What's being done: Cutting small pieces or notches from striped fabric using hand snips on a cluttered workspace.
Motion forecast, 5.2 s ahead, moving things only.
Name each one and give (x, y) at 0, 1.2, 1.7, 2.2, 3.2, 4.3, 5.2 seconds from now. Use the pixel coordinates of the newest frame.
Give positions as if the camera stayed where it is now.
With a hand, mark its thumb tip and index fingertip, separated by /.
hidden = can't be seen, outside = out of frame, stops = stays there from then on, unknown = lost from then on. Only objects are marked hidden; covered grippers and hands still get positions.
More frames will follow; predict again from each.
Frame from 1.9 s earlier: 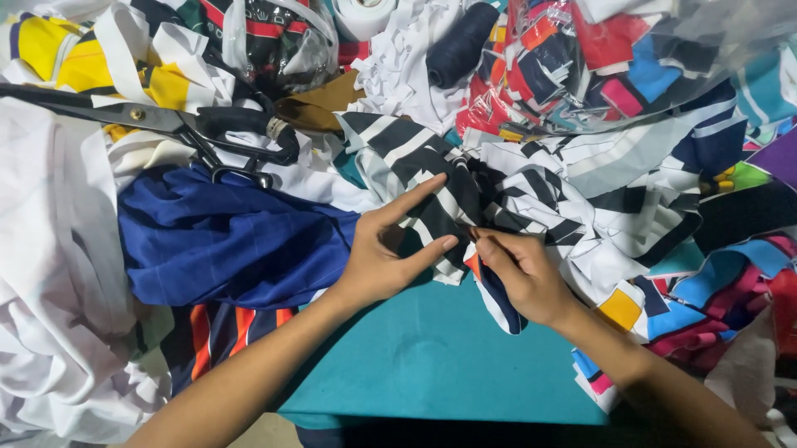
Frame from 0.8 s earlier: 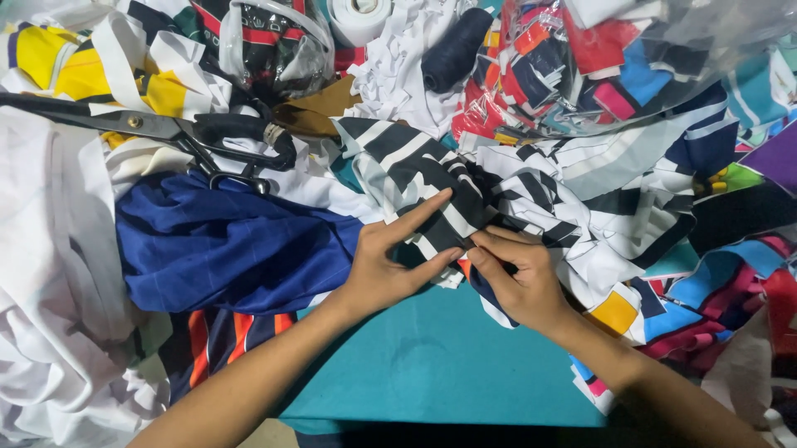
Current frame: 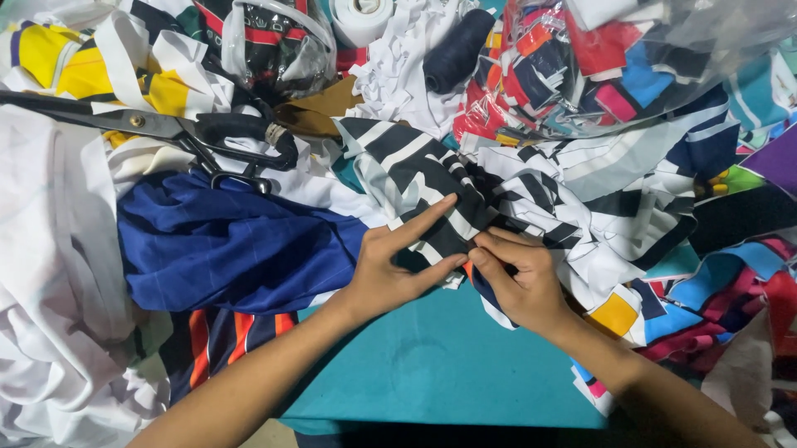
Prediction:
orange-red hand snips: (472, 265) (474, 269) (475, 270) (477, 273) (480, 273) (481, 272) (497, 260)
left hand: (464, 254)/(457, 195) (469, 261)/(467, 201) (469, 265)/(467, 204) (469, 268)/(467, 208) (473, 272)/(469, 209) (476, 283)/(475, 218) (457, 248)/(458, 190)
right hand: (475, 244)/(464, 262) (478, 244)/(468, 267) (476, 248)/(469, 268) (478, 247)/(472, 272) (482, 249)/(473, 271) (482, 249)/(477, 275) (466, 265)/(462, 252)

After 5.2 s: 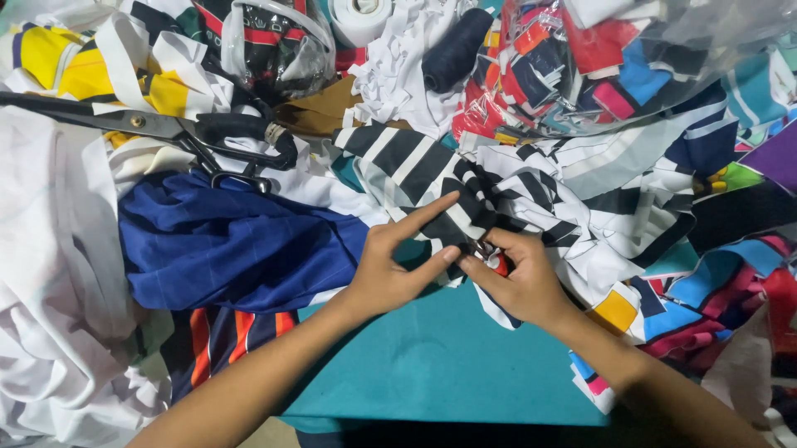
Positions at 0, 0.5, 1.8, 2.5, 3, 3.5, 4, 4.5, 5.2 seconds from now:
orange-red hand snips: (496, 259) (485, 251) (478, 260) stops
left hand: (455, 247)/(455, 189) (450, 236)/(442, 179) (456, 246)/(449, 190) (452, 245)/(442, 183) (455, 246)/(447, 188) (454, 247)/(445, 189) (458, 250)/(452, 195) stops
right hand: (465, 264)/(460, 251) (475, 251)/(464, 248) (474, 245)/(462, 255) (473, 249)/(460, 231) (476, 246)/(463, 231) (479, 244)/(462, 232) (475, 243)/(459, 240) (479, 245)/(462, 236) (475, 249)/(461, 246)

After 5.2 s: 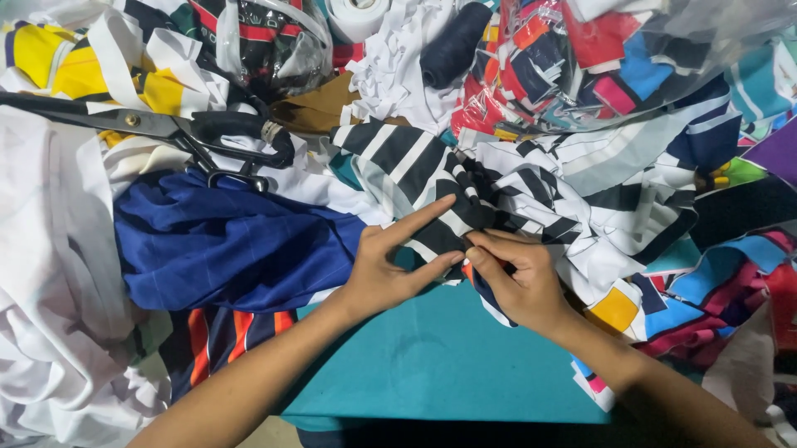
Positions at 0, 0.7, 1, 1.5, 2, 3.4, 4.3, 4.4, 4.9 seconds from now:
left hand: (460, 252)/(454, 192) (466, 257)/(463, 201) (466, 259)/(464, 204) (467, 263)/(466, 205) (469, 266)/(470, 207) (453, 242)/(448, 181) (453, 247)/(443, 182) (453, 248)/(443, 180) (457, 254)/(448, 181)
right hand: (474, 246)/(460, 244) (471, 242)/(467, 266) (473, 242)/(465, 261) (473, 246)/(467, 270) (474, 243)/(467, 269) (474, 242)/(469, 272) (475, 236)/(467, 264) stops

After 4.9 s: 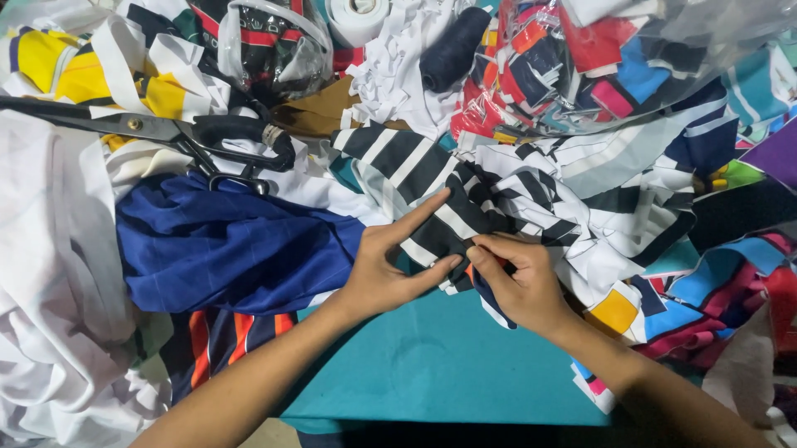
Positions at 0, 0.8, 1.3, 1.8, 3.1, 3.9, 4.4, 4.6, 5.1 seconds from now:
black and white striped fabric: (443, 209) (441, 194) (440, 194) (441, 197) (442, 202) (442, 201) (446, 184) (446, 184) (447, 193)
orange-red hand snips: (488, 260) (486, 264) (484, 266) (484, 268) (483, 267) (482, 267) (496, 256) (505, 251) (500, 257)
left hand: (456, 256)/(446, 184) (461, 266)/(454, 192) (464, 268)/(458, 196) (463, 272)/(461, 201) (466, 281)/(464, 211) (470, 284)/(469, 208) (431, 228)/(456, 189) (432, 227)/(459, 185) (445, 231)/(454, 196)
right hand: (474, 242)/(468, 265) (472, 240)/(466, 272) (473, 245)/(467, 269) (474, 243)/(468, 266) (474, 245)/(466, 270) (477, 243)/(469, 276) (459, 255)/(460, 236) (464, 250)/(470, 228) (464, 254)/(468, 252)

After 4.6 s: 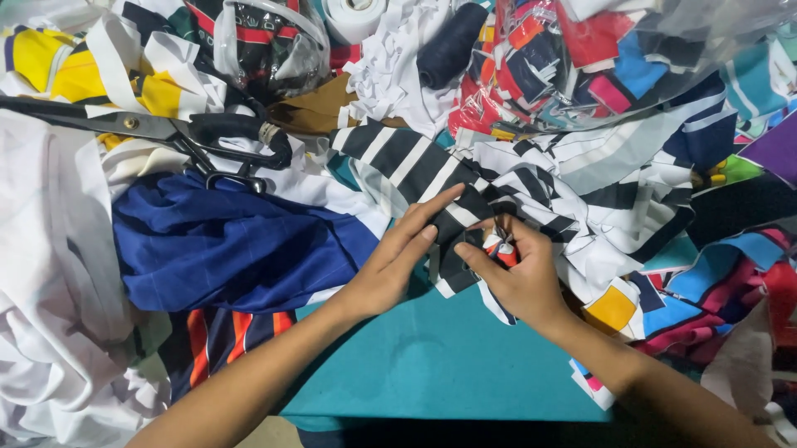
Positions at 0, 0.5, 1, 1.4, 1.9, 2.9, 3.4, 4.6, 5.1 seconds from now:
black and white striped fabric: (445, 182) (445, 191) (442, 186) (444, 197) (441, 189) (443, 199) stops
orange-red hand snips: (504, 249) (499, 255) (502, 251) (500, 250) (491, 247) (483, 256) stops
left hand: (430, 225)/(458, 183) (443, 229)/(452, 194) (450, 242)/(451, 196) (439, 242)/(462, 231) (426, 236)/(444, 204) (434, 256)/(453, 226) stops
right hand: (463, 247)/(468, 226) (463, 252)/(467, 250) (469, 250)/(473, 250) (470, 253)/(473, 252) (477, 255)/(471, 242) (465, 257)/(461, 252) (463, 259)/(460, 254) (465, 258)/(455, 252) (467, 257)/(456, 249)

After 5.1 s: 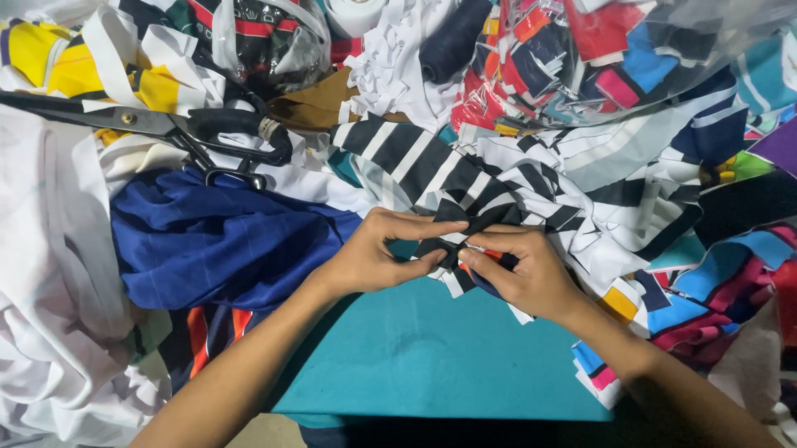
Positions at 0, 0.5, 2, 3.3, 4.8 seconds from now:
left hand: (438, 256)/(458, 225) (440, 259)/(461, 227) (448, 266)/(471, 233) (451, 274)/(474, 239) (454, 276)/(478, 239)
right hand: (469, 254)/(458, 245) (470, 255)/(458, 249) (463, 260)/(458, 266) (460, 261)/(469, 276) (457, 263)/(472, 288)

